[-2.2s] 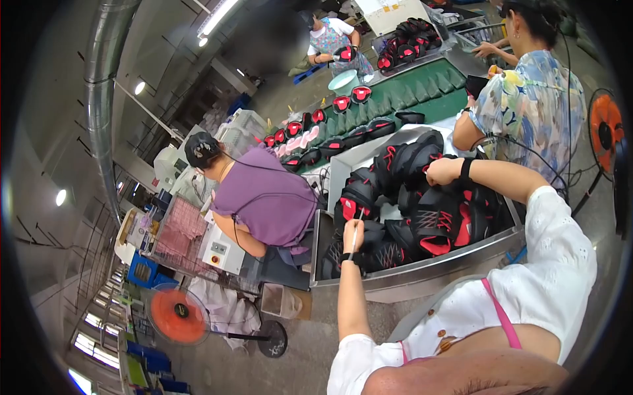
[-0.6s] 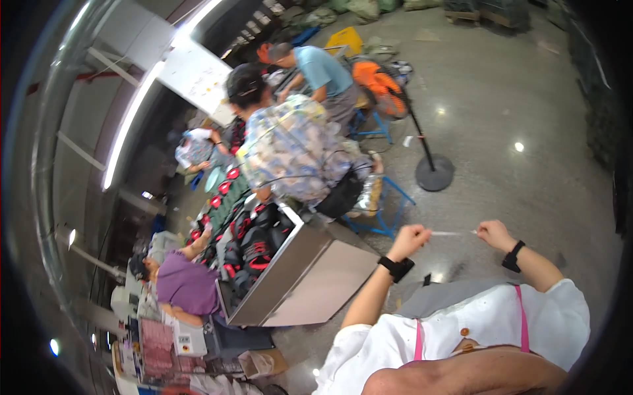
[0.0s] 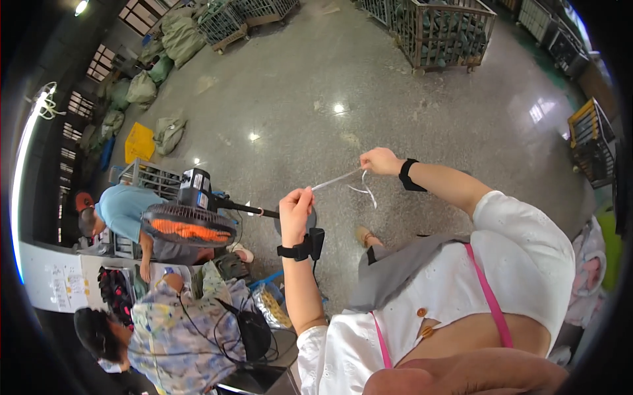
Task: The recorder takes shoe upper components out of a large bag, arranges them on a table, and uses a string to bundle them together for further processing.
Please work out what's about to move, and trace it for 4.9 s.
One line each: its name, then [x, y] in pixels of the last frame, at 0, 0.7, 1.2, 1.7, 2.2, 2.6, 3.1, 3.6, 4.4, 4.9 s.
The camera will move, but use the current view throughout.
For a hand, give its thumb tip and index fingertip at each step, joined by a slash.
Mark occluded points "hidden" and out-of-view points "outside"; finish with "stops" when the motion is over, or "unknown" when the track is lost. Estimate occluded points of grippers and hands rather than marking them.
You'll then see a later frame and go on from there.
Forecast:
white string: [341, 178] [309, 104] [258, 90] [224, 79] [211, 69] [186, 80] [172, 97] [160, 110] hidden hidden
left hand: [309, 189]/[312, 200] [284, 91]/[282, 95] [235, 99]/[239, 98] [233, 76]/[231, 73] [209, 70]/[212, 73] [185, 81]/[187, 80] [172, 97]/[172, 96] [157, 107]/[157, 108] [143, 114]/[143, 114] [139, 131]/[140, 130]
right hand: [364, 168]/[367, 166] [325, 121]/[321, 114] [283, 79]/[285, 85] [242, 64]/[241, 67] [213, 67]/[212, 68] [190, 76]/[193, 76] [173, 96]/[174, 98] [163, 112]/[163, 112] [155, 122]/[156, 121] [148, 133]/[150, 132]

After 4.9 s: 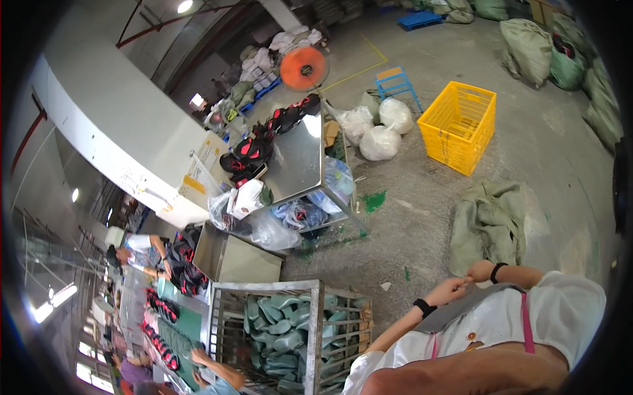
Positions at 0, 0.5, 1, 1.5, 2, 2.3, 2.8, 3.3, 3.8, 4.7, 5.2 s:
white string: hidden hidden hidden [477, 330] hidden hidden hidden hidden hidden [459, 199] [346, 220]
large green woven sack: [489, 227] [489, 227] [489, 227] [488, 232] [492, 232] [485, 236] [487, 233] [490, 245] [524, 227] [504, 214] [504, 214]
stack of black-and-red shoe uppers: hidden hidden hidden hidden [507, 226] [488, 249] [493, 256] [519, 192] [526, 156] [523, 144] [473, 149]
stack of black-and-red shoe uppers: hidden hidden hidden hidden hidden hidden hidden hidden hidden [474, 171] [422, 187]
left hand: [463, 292]/[465, 290] [390, 336]/[388, 338] [458, 353]/[453, 352] [481, 329]/[474, 328] [459, 264]/[458, 262] [454, 260]/[452, 261] [446, 245]/[446, 244] [456, 251]/[453, 251] [503, 263]/[490, 255] [489, 190]/[488, 179] [325, 191]/[330, 188]
right hand: [469, 282]/[474, 280] [509, 272]/[510, 272] [516, 247]/[520, 244] [504, 258]/[510, 250] [480, 244]/[473, 245] [499, 247]/[496, 244] [508, 262]/[508, 262] [533, 191]/[535, 190] [534, 134]/[538, 136] [500, 154]/[506, 149] [483, 70]/[487, 76]

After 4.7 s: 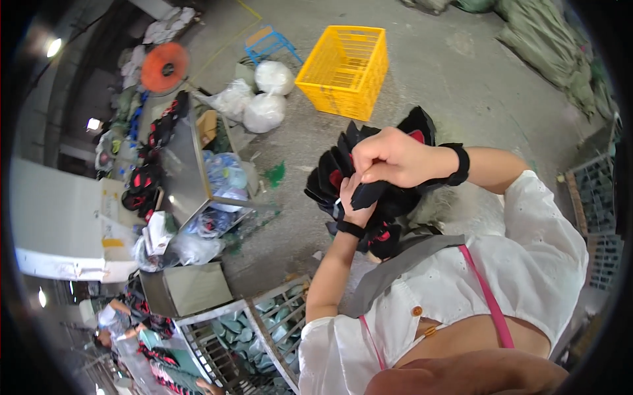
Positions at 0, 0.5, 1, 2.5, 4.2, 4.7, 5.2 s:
white string: [337, 204] [223, 275] [259, 252] [211, 199] hidden [169, 185] [169, 177]
stack of black-and-red shoe uppers: [401, 163] [344, 135] [312, 108] [160, 146] stops
stack of black-and-red shoe uppers: [341, 183] [291, 201] [278, 132] [162, 179] [157, 172] [165, 183] [167, 183]
left hand: [375, 181]/[370, 171] [193, 257]/[196, 252] [245, 228]/[245, 225] [196, 199]/[201, 196] [155, 171]/[149, 170] [167, 182]/[161, 187] [170, 184]/[168, 183]
right hand: [365, 177]/[375, 168] [340, 34]/[347, 41] [260, 58]/[267, 56] [156, 145]/[150, 144] [170, 151]/[161, 156] [163, 162]/[159, 166] [165, 157]/[165, 156]

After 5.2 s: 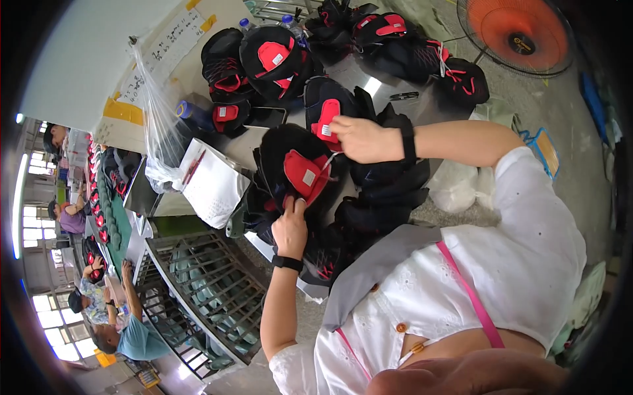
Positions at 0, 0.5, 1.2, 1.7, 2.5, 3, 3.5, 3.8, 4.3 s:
white string: [316, 218] [333, 207] [309, 204] [319, 202] [319, 201] [318, 202] [321, 204] [322, 202] [300, 207]
stack of black-and-red shoe uppers: [386, 173] [381, 168] [381, 168] [381, 168] [381, 168] [381, 168] [381, 168] [381, 168] [399, 155]
stack of black-and-red shoe uppers: [300, 197] [298, 198] [304, 179] [307, 178] [301, 180] [300, 180] [302, 182] [303, 181] [301, 170]
white tie string: [330, 160] [310, 141] [322, 163] [339, 150] [316, 159] [336, 149] [332, 151] [334, 159] [281, 138]
left hand: [303, 213]/[302, 204] [316, 159]/[311, 156] [307, 161]/[312, 153] [328, 161]/[328, 162] [332, 160]/[329, 159] [327, 162]/[322, 164] [335, 154]/[335, 153] [332, 152]/[330, 156] [297, 145]/[294, 147]
right hand: [352, 151]/[355, 146] [323, 172]/[319, 167] [334, 143]/[353, 147] [336, 135]/[331, 133] [325, 159]/[326, 157] [347, 121]/[364, 133] [324, 83]/[336, 107] [366, 129]/[370, 150] [390, 70]/[387, 88]

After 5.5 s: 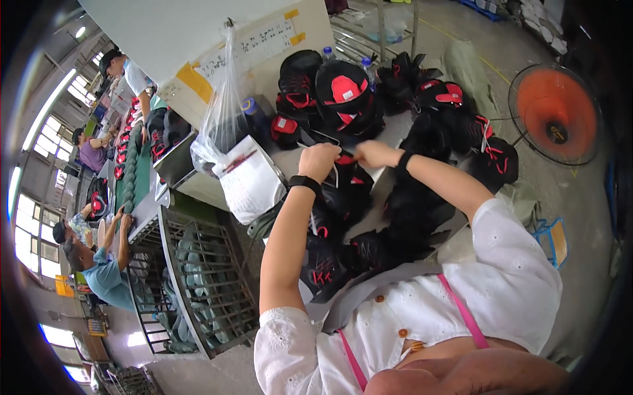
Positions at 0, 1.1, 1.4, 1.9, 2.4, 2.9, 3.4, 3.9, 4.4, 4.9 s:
white string: hidden hidden hidden [329, 191] [257, 250] [286, 255] [316, 259] [345, 262] [318, 222] [358, 211]
stack of black-and-red shoe uppers: [415, 197] [415, 197] [415, 197] [415, 197] [417, 205] [417, 202] [422, 204] [426, 199] [429, 198] [423, 196]
stack of black-and-red shoe uppers: [336, 212] [334, 201] [334, 204] [325, 198] [321, 210] [321, 210] [321, 202] [325, 208] stops
white tie string: [336, 172] [363, 181] [350, 175] [315, 211] [285, 168] [292, 140] stops
left hand: [338, 156]/[334, 155] [357, 165]/[356, 167] [355, 188]/[344, 184] [330, 176]/[319, 175] [257, 208]/[262, 209] [367, 263]/[365, 238] [355, 268]/[361, 250] [351, 243]/[353, 234] [322, 198]/[323, 190] [411, 145]/[399, 134]
right hand: [363, 161]/[356, 161] [362, 159]/[358, 170] [344, 148]/[347, 162] [352, 269]/[346, 264] [409, 271]/[410, 248] [394, 269]/[399, 251] [420, 265]/[428, 252] [436, 255]/[439, 242] [435, 259]/[450, 246] [430, 255]/[457, 231]

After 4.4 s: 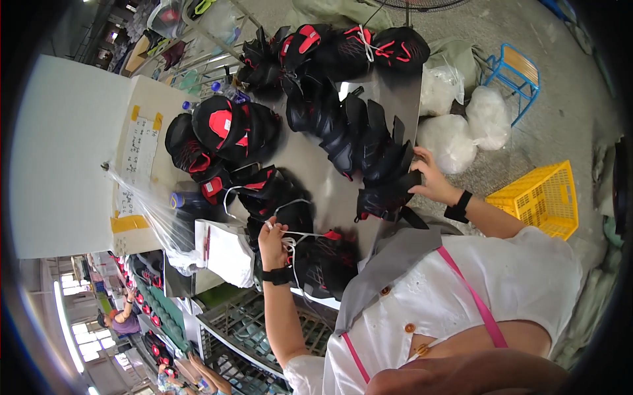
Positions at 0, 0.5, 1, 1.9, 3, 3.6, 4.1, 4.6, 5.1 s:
white string: [292, 243] [312, 209] [334, 172] hidden hidden hidden [148, 256] [132, 264] [157, 293]
stack of black-and-red shoe uppers: [361, 143] [357, 143] [353, 142] outside [142, 295] [139, 237] [127, 260] [127, 271] hidden
left hand: [277, 224]/[275, 216] [306, 116]/[290, 116] [325, 123]/[321, 131] [283, 392]/[271, 388] [143, 295]/[140, 287] [137, 238]/[138, 239] [136, 253]/[135, 251] [137, 268]/[132, 263] [152, 290]/[154, 290]
right hand: [411, 189]/[413, 169] [402, 192]/[410, 148] [388, 171]/[392, 120] outside [158, 308]/[135, 289] [133, 244]/[129, 236] [136, 261]/[129, 255] [140, 279]/[128, 272] [212, 307]/[208, 296]

